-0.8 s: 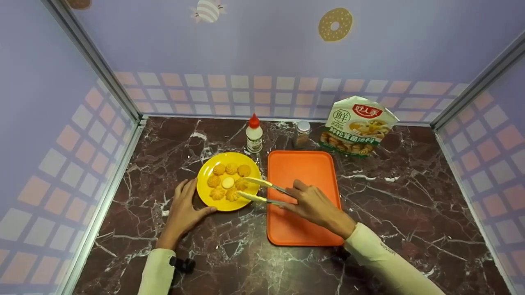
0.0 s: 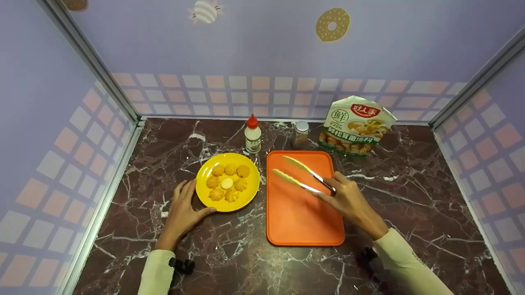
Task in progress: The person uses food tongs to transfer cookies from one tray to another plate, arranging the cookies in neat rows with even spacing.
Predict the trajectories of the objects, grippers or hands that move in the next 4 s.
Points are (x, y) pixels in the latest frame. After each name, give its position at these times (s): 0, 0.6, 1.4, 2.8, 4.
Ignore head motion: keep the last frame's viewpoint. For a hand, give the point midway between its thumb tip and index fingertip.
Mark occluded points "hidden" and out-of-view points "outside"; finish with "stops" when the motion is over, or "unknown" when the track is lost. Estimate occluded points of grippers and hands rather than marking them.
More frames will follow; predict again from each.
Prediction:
yellow-tipped metal food tongs: (305, 178) (325, 175) (338, 175) (369, 179) (375, 186)
right hand: (315, 186) (332, 184) (345, 184) (372, 190) (374, 196)

